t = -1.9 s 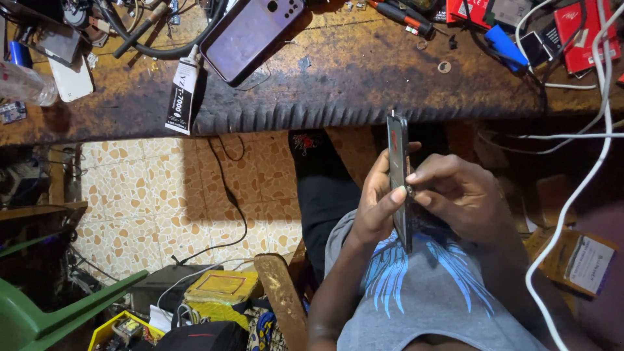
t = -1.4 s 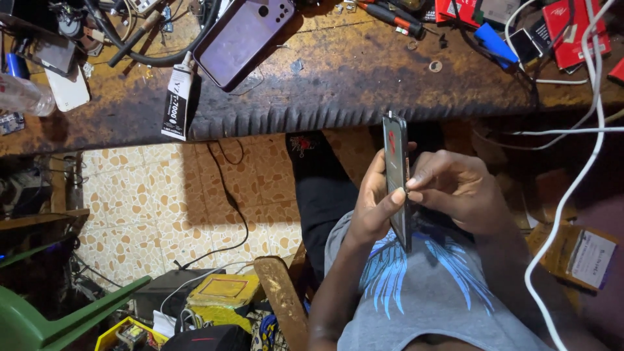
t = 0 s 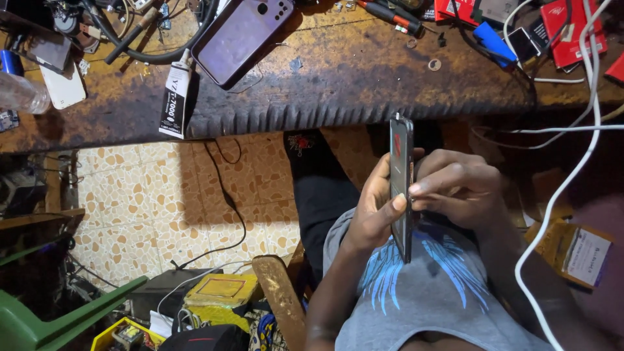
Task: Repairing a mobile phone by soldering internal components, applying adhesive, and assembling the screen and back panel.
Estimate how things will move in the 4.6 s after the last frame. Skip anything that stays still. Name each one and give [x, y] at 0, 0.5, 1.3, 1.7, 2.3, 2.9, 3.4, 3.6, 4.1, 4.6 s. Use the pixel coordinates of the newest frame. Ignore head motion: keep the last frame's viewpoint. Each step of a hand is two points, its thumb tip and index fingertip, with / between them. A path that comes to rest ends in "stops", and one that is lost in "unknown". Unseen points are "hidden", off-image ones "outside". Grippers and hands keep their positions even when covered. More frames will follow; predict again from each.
black smartphone with red screen logo: [402, 187] [398, 182] [395, 179] [397, 180] [395, 181] [342, 188] [234, 218] [203, 221] [260, 172] [307, 134]
black and white T-7000 glue tube: [175, 99] [175, 99] [175, 99] [175, 99] [175, 99] [175, 99] [170, 114] [123, 114] [285, 137] [329, 102]
small white glue cap: [185, 56] [185, 56] [185, 56] [185, 56] [185, 56] [185, 56] [244, 93] [269, 108] [332, 148] [376, 124]
left hand: [405, 198]/[418, 144] [408, 200]/[394, 151] [416, 200]/[393, 155] [420, 198]/[397, 156] [400, 187]/[401, 147] [335, 193]/[360, 153] [227, 230]/[238, 186] [202, 231]/[212, 213] [256, 197]/[256, 120] [297, 151]/[306, 74]
right hand: [410, 203]/[410, 189] [424, 194]/[427, 207] [422, 192]/[428, 202] [422, 190]/[426, 202] [412, 192]/[413, 187] [372, 109]/[371, 94] [166, 93]/[160, 83] [134, 97]/[132, 96] [330, 148]/[332, 151] [375, 120]/[373, 110]

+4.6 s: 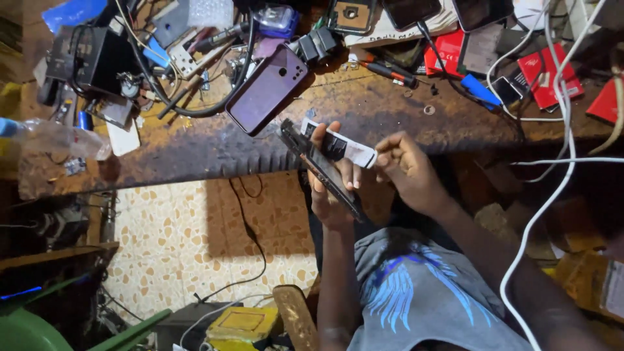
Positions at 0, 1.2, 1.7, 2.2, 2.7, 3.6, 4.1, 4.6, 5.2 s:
black smartphone with red screen logo: [323, 173] [372, 204] [374, 208] [376, 218] [370, 222] [348, 175] [343, 176] [325, 173] [306, 170]
black and white T-7000 glue tube: [340, 145] [384, 138] [391, 149] [393, 154] [388, 151] [347, 137] [357, 144] [346, 142] [329, 140]
small white glue cap: [382, 161] hidden hidden hidden hidden [380, 168] [385, 157] [389, 145] [394, 122]
left hand: [315, 187]/[320, 124] [362, 238]/[385, 187] [365, 247]/[390, 195] [375, 256]/[391, 206] [365, 261]/[388, 208] [351, 204]/[358, 129] [339, 199]/[349, 123] [318, 194]/[333, 123] [296, 188]/[315, 121]
right hand: [381, 157]/[379, 149] [374, 141]/[384, 150] [375, 154]/[390, 166] [377, 150]/[399, 162] [362, 163]/[385, 186] [386, 162]/[386, 176] [396, 148]/[403, 175] [382, 145]/[387, 136] [388, 134]/[393, 127]

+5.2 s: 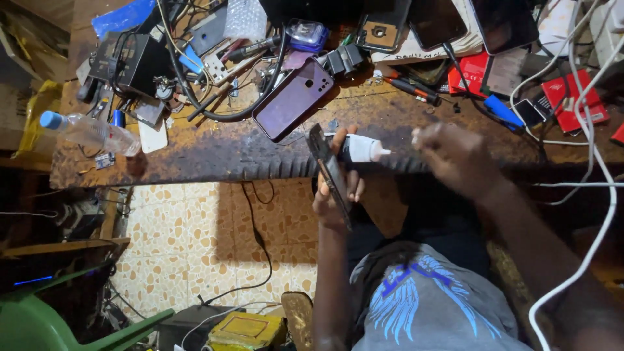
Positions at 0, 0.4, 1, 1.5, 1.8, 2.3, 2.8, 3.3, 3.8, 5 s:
black smartphone with red screen logo: [331, 175] [329, 171] [328, 164] [334, 158] [336, 157] [334, 151] [333, 151] [338, 154] stops
black and white T-7000 glue tube: [355, 147] [348, 145] [436, 105] [380, 101] [380, 109] [375, 129] [373, 131] [375, 136] stops
small white glue cap: [417, 137] [394, 111] [399, 94] stops
left hand: [320, 190]/[342, 128] [320, 183]/[340, 129] [324, 170]/[344, 131] [320, 166]/[337, 154] [321, 165]/[345, 139] [319, 162]/[335, 138] [313, 160]/[322, 153] [323, 167]/[334, 143] [330, 167]/[356, 142] [325, 162]/[366, 128]
right hand: [412, 147]/[417, 141] [384, 119]/[381, 106] [417, 128]/[408, 120] [371, 95]/[342, 128] [363, 103]/[348, 131] [360, 113]/[349, 130] [356, 119]/[348, 135] [361, 124]/[352, 137] [360, 124]/[351, 135] [361, 126]/[354, 140]

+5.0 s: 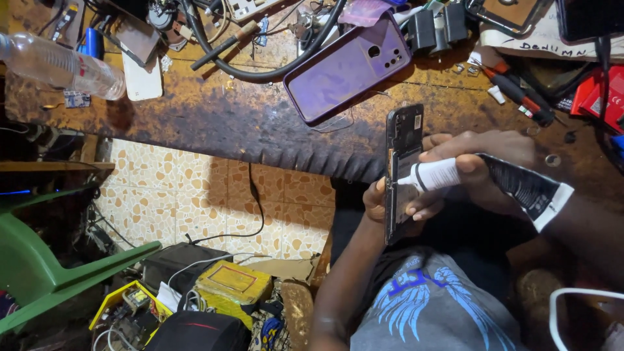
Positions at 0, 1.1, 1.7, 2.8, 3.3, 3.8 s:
black and white T-7000 glue tube: [484, 175] [487, 203] [485, 203] [481, 210] stops
left hand: [383, 182]/[446, 143] [399, 180]/[420, 145] stops
right hand: [466, 164]/[431, 163] [468, 205]/[442, 169] [468, 213]/[441, 176] [461, 217]/[437, 177] [462, 220]/[442, 180] [460, 220]/[437, 178]

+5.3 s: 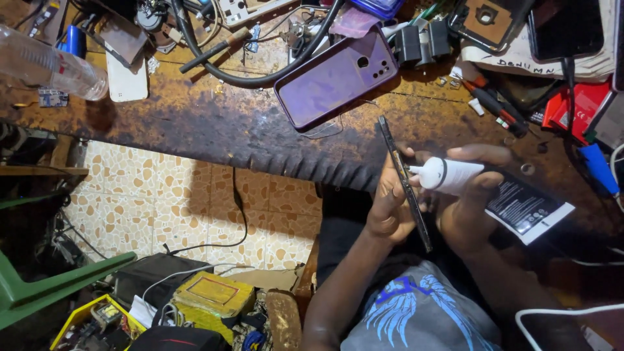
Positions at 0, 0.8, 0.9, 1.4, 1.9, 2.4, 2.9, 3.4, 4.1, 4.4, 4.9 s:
black smartphone with red screen logo: [405, 183] [405, 184] [405, 184] [407, 205] [417, 268] [378, 256] [380, 235] [384, 227] [385, 223] [385, 224] [394, 227]
black and white T-7000 glue tube: [494, 193] [492, 201] [495, 202] [533, 213] [545, 308] [482, 295] [460, 280] [476, 252] [470, 234] [471, 235] [490, 243]
small white glue cap: [476, 106] [476, 106] [476, 106] [476, 106] [476, 106] [476, 106] [470, 110] [452, 172] [459, 188] [455, 189] [457, 196]
left hand: [402, 187]/[408, 155] [402, 187]/[410, 155] [405, 186]/[410, 155] [398, 237]/[431, 178] [381, 303]/[430, 252] [366, 290]/[409, 239] [377, 265]/[409, 209] [379, 253]/[415, 200] [380, 251]/[414, 208] [381, 251]/[413, 209] [393, 255]/[418, 209]
right hand: [495, 184]/[459, 161] [485, 185]/[455, 167] [494, 194]/[460, 167] [497, 179]/[476, 189] [466, 247]/[469, 247] [496, 206]/[494, 204] [470, 113]/[482, 108] [458, 176]/[439, 166] [465, 191]/[448, 189] [467, 194]/[450, 192] [472, 202]/[453, 188]

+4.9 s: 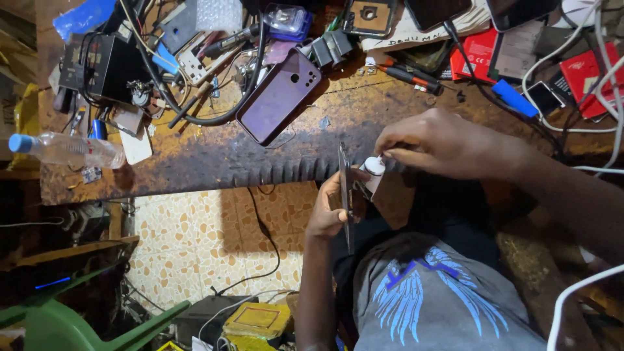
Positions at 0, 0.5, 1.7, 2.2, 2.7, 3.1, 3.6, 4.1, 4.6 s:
black smartphone with red screen logo: [346, 197] [345, 199] [310, 146] [297, 143] [306, 153] [354, 191] [364, 197] [389, 207] [388, 212]
black and white T-7000 glue tube: [373, 175] [373, 181] [346, 111] [354, 123] stops
small white glue cap: [381, 156] [383, 158] [387, 74] [394, 83] stops
black phone back panel with copper patch: [370, 16] [370, 16] [370, 16] outside outside [400, 133] [412, 166] [419, 177] [419, 177]
left hand: [345, 218]/[367, 178] [346, 221]/[368, 179] [315, 143]/[319, 119] [292, 146]/[303, 125] [298, 150]/[319, 128] [343, 203]/[375, 148] [365, 212]/[383, 145] [393, 218]/[392, 153] [403, 228]/[383, 166]
right hand: [388, 156]/[370, 150] [382, 163]/[373, 157] [386, 74]/[384, 68] [396, 19]/outside [413, 15]/outside [443, 148]/[442, 112] [458, 167]/[452, 147] [416, 224]/[409, 203] [418, 226]/[413, 215]

